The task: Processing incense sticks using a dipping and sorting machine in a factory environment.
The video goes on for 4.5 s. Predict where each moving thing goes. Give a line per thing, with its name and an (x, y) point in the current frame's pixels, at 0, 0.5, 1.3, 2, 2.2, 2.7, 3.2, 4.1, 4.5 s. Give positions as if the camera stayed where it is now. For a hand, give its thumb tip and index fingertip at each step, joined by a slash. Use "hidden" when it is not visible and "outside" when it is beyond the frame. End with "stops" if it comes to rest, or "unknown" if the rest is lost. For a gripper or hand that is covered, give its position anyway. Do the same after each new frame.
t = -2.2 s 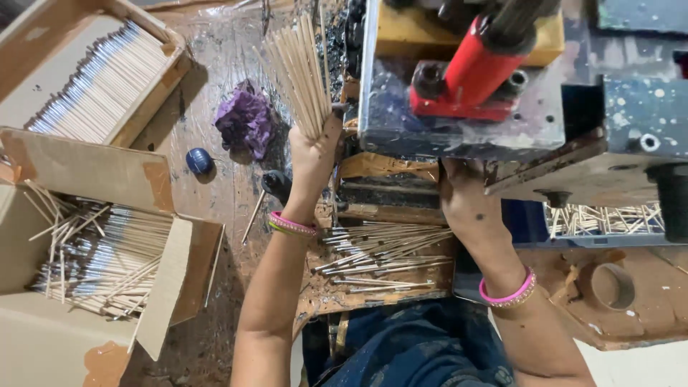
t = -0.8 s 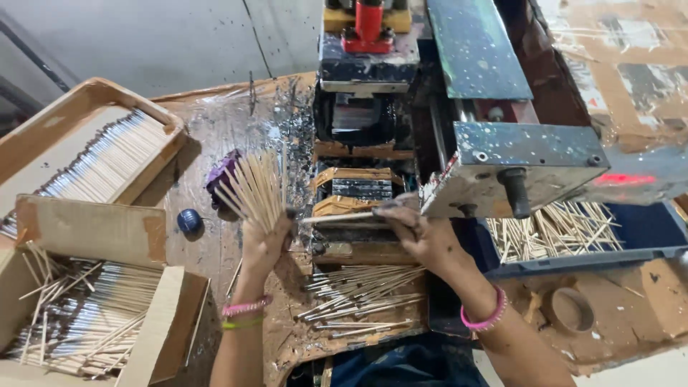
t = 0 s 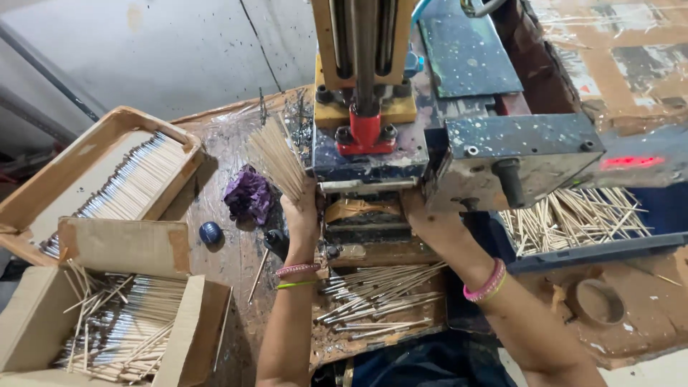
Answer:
bundle of wooden sticks: (281, 161) (252, 270) (271, 158) (259, 194) (228, 248) (278, 216) (281, 158) (265, 301) (323, 251)
wooden stick: hidden hidden (347, 179) (355, 188) (508, 223) hidden hidden hidden hidden
wooden stick: hidden hidden hidden hidden hidden (366, 236) (355, 178) hidden hidden
left hand: (308, 183)/(314, 191) (289, 274)/(292, 276) (303, 175)/(308, 183) (290, 206)/(294, 209) (263, 256)/(263, 259) (313, 239)/(317, 235) (310, 173)/(312, 181) (285, 299)/(285, 293) (334, 260)/(340, 249)
right hand: (402, 197)/(406, 190) (501, 241)/(503, 224) (404, 196)/(384, 175) (415, 201)/(413, 188) (493, 231)/(495, 219) (415, 234)/(406, 224) (415, 203)/(395, 181) (516, 236)/(522, 227) (411, 248)/(404, 239)

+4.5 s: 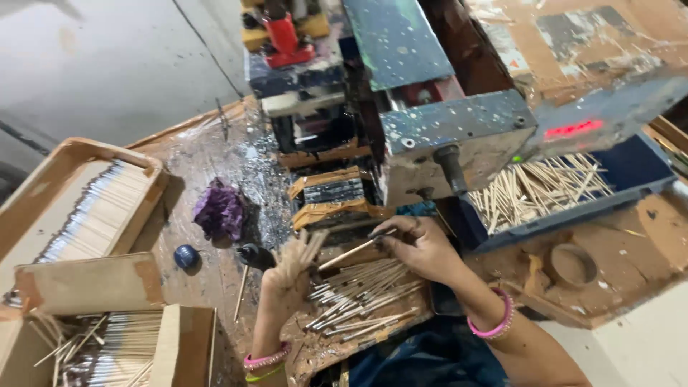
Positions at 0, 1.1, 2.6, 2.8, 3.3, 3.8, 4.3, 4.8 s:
bundle of wooden sticks: (297, 259) (240, 201) (254, 177) (262, 167) (237, 271) (260, 200) (257, 168) (270, 250)
wooden stick: hidden hidden hidden hidden hidden (339, 210) (328, 178) (327, 180)
left hand: (309, 267)/(313, 255) (272, 205)/(280, 209) (285, 188)/(288, 195) (291, 182)/(292, 190) (276, 276)/(279, 269) (294, 215)/(297, 222) (286, 179)/(293, 186) (286, 255)/(292, 255)
right hand: (382, 245)/(375, 237) (383, 186)/(388, 186) (390, 200)/(379, 182) (395, 181)/(393, 175) (473, 212)/(473, 194) (385, 211)/(374, 200) (383, 195)/(366, 173) (388, 188)/(375, 173)

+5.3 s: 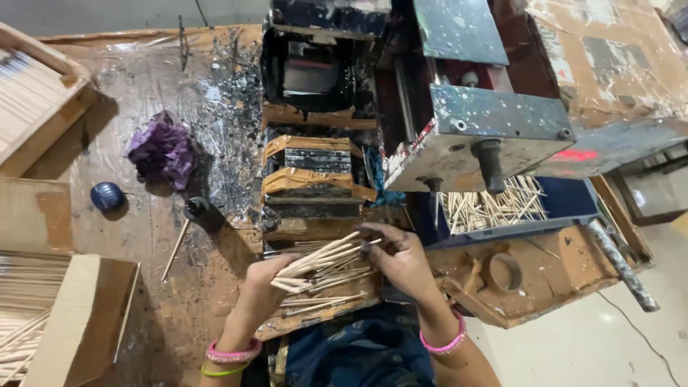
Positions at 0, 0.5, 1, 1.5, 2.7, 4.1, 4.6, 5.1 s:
bundle of wooden sticks: (315, 263) (220, 102) (213, 117) (198, 175) (230, 108) (223, 112) (226, 118) (237, 236)
wooden stick: (346, 252) (302, 142) hidden hidden hidden hidden hidden hidden
wooden stick: hidden hidden hidden hidden hidden (310, 145) (374, 168) (438, 192)
left hand: (292, 266)/(296, 253) (249, 133)/(255, 127) (250, 142)/(253, 151) (234, 199)/(238, 210) (259, 136)/(258, 147) (256, 138)/(260, 144) (259, 142)/(259, 151) (250, 237)/(242, 215)
right hand: (373, 243)/(367, 225) (356, 161)/(338, 143) (366, 165)/(361, 147) (448, 206)/(453, 198) (368, 172)/(360, 153) (366, 166)/(358, 141) (374, 170)/(366, 152) (445, 209)/(444, 190)

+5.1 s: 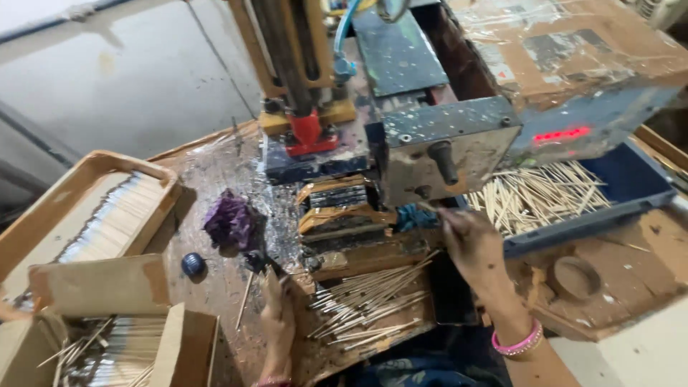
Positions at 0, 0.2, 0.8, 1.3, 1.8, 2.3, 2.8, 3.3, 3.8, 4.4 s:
bundle of wooden sticks: (273, 290) (262, 325) (234, 193) (251, 180) (258, 254) (338, 290) (230, 179) (239, 180) (226, 272) (238, 197)
wooden stick: hidden hidden (314, 197) (330, 203) (347, 209) hidden hidden hidden hidden hidden
wooden stick: hidden hidden hidden hidden hidden (365, 269) (308, 185) (384, 192) (470, 199) hidden
wooden stick: hidden hidden hidden hidden hidden hidden hidden hidden (249, 236) (312, 201)
left hand: (284, 290)/(275, 271) (286, 314)/(289, 307) (269, 207)/(272, 219) (277, 197)/(282, 205) (276, 261)/(282, 264) (327, 292)/(331, 286) (266, 198)/(269, 208) (273, 193)/(276, 203) (260, 280)/(268, 283) (272, 213)/(276, 227)
right hand: (444, 223)/(437, 206) (427, 249)/(429, 227) (369, 201)/(346, 192) (375, 202)/(359, 183) (397, 207)/(394, 198) (383, 260)/(377, 244) (359, 188)/(341, 177) (365, 196)/(354, 184) (467, 214)/(467, 202) (372, 201)/(353, 189)

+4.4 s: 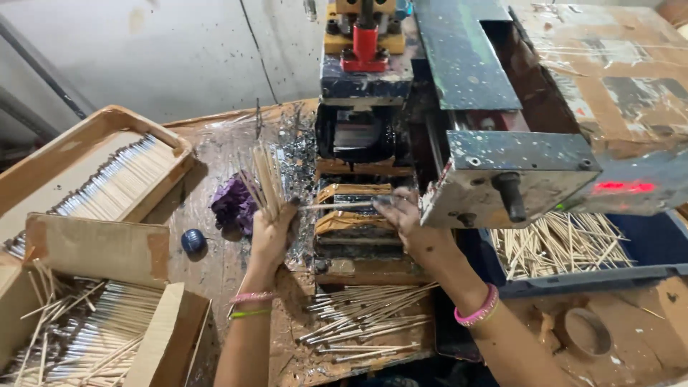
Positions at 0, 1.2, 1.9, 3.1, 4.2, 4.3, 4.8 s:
bundle of wooden sticks: (264, 185) (237, 270) (269, 175) (253, 296) (286, 161) (289, 160) (261, 299)
wooden stick: hidden (265, 243) (341, 197) hidden hidden hidden hidden
left hand: (295, 208)/(296, 224) (265, 279)/(269, 278) (299, 198)/(303, 207) (274, 302)/(280, 298) (309, 182)/(309, 203) (311, 181)/(311, 202) (278, 287)/(281, 277)
right hand: (400, 219)/(384, 202) (505, 257)/(510, 254) (398, 218)/(372, 198) (500, 258)/(504, 246) (401, 218)/(393, 201) (406, 221)/(402, 210) (503, 249)/(505, 237)

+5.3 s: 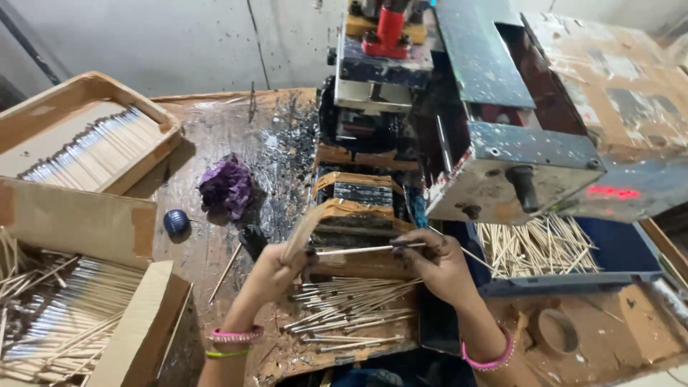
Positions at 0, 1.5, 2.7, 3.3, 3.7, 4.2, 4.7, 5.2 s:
bundle of wooden sticks: (300, 236) (319, 273) (280, 152) (304, 264) (303, 251) (270, 280) (298, 267) (266, 153)
wooden stick: hidden hidden hidden hidden (361, 243) (310, 278) (352, 266) (337, 177)
left hand: (303, 255)/(301, 270) (307, 281)/(313, 279) (299, 173)/(300, 192) (289, 279)/(295, 272) (310, 258)/(318, 256) (276, 281)/(282, 271) (301, 282)/(298, 295) (288, 171)/(296, 190)
right hand: (402, 250)/(397, 241) (442, 265)/(445, 244) (410, 200)/(405, 193) (451, 267)/(457, 244) (393, 244)/(386, 235) (328, 284)/(323, 262) (379, 260)/(376, 254) (393, 194)/(375, 175)

